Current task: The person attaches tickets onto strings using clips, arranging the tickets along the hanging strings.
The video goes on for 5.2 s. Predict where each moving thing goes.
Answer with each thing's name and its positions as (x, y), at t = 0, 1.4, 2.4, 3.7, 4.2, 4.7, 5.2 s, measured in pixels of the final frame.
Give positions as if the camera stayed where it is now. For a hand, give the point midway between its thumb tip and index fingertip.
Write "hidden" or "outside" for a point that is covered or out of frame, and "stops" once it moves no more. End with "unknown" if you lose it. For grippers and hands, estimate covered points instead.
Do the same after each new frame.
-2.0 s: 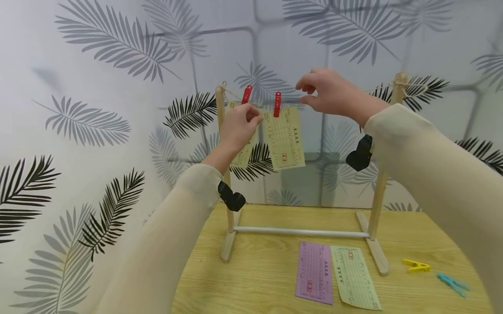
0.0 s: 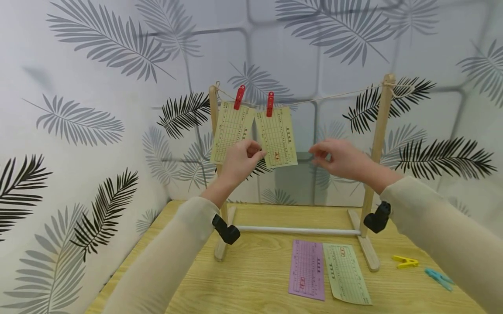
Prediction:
left hand: (264, 153) (274, 172) (282, 188) (289, 204) (291, 207) (292, 216) (293, 226)
right hand: (308, 158) (318, 180) (336, 197) (377, 217) (393, 230) (406, 247) (426, 264)

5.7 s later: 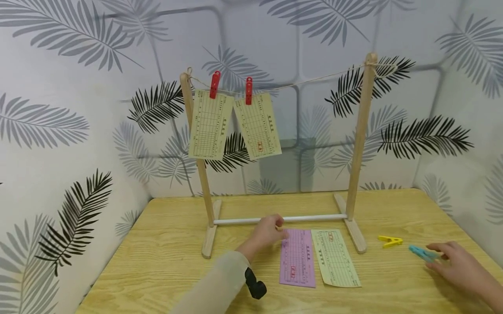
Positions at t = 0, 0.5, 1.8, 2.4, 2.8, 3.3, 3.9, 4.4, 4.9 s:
purple paper ticket: (297, 257) (297, 258) (297, 257) (298, 255) (297, 250) (296, 242) (298, 227) (298, 210) (298, 200)
light blue plastic clip: (423, 253) (423, 254) (423, 254) (419, 243) (415, 236) (408, 225) (403, 203) (397, 185) (387, 177)
left hand: (285, 223) (285, 225) (286, 226) (285, 222) (283, 217) (282, 210) (284, 200) (286, 187) (287, 177)
right hand: (412, 248) (415, 251) (416, 249) (411, 238) (406, 230) (399, 219) (396, 199) (392, 183) (382, 175)

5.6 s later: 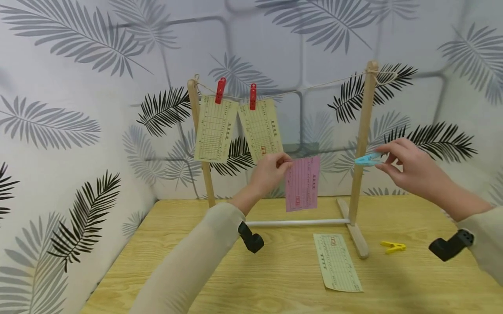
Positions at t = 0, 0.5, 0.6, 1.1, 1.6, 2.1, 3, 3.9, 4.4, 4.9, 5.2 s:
purple paper ticket: (302, 184) (304, 172) (305, 169) (302, 152) (299, 142) (299, 134) (300, 128) (295, 133) stops
light blue plastic clip: (369, 160) (361, 144) (360, 142) (348, 129) (339, 115) (328, 101) (307, 84) (300, 96) stops
left hand: (291, 163) (291, 150) (291, 147) (289, 132) (286, 121) (286, 112) (285, 107) (283, 110) stops
right hand: (369, 162) (360, 146) (359, 143) (349, 131) (339, 118) (329, 103) (311, 80) (300, 90) (295, 96) (293, 97) (291, 95)

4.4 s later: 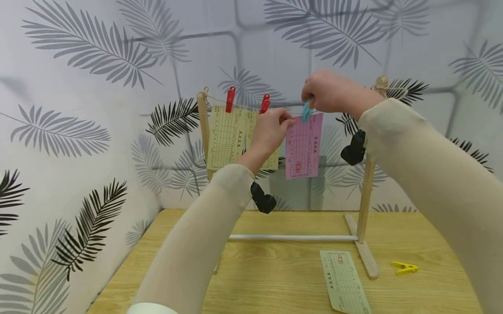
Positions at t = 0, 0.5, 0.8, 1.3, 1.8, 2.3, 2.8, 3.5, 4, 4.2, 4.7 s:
left hand: (292, 123) (292, 123) (292, 124) (288, 124) (283, 128) (287, 139) (293, 149) (302, 166) (309, 178) (310, 181) (312, 191)
right hand: (304, 108) (301, 109) (300, 107) (310, 105) (326, 114) (331, 127) (337, 139) (354, 156) (365, 171) (367, 175) (367, 189)

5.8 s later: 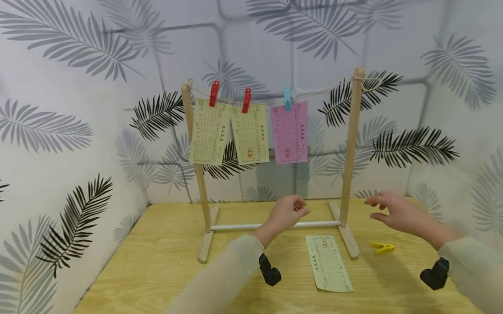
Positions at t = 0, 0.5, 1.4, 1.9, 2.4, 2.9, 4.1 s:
yellow plastic clip: (384, 248) (384, 248) (384, 248) (382, 246) (379, 245) (376, 245) (381, 234)
left hand: (306, 204) (306, 214) (308, 231) (305, 234) (309, 233) (309, 234) (308, 228)
right hand: (360, 207) (361, 221) (365, 239) (365, 242) (364, 242) (365, 242) (366, 231)

